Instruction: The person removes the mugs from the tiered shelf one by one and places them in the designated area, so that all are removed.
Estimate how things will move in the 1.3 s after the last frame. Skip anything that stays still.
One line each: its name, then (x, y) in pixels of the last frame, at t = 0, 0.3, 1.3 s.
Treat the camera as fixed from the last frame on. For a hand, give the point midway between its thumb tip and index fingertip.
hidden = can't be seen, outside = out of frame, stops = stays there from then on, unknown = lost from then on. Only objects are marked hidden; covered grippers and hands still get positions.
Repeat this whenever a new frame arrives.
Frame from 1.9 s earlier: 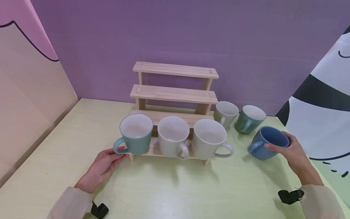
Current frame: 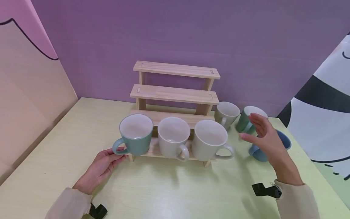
right hand: (251, 122) (241, 122) (219, 131)

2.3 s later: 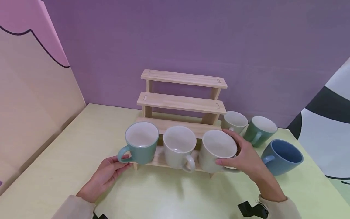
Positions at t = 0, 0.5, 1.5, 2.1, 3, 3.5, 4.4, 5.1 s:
large off-white mug: hidden (228, 150) (242, 147) stops

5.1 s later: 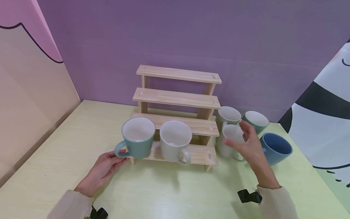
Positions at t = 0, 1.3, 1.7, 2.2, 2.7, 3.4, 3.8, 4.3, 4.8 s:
white mug: (176, 141) (176, 141) (176, 141) (176, 141) (176, 141) (176, 141) (177, 141) (183, 142) (190, 144)

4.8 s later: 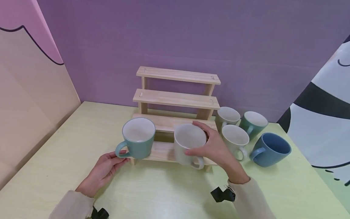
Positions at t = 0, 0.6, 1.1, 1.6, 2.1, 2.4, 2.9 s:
white mug: (190, 144) (201, 147) (214, 151) (227, 157) (240, 160) (247, 163) (261, 169)
right hand: (195, 135) (206, 138) (219, 141) (233, 145) (246, 149) (254, 152) (267, 157)

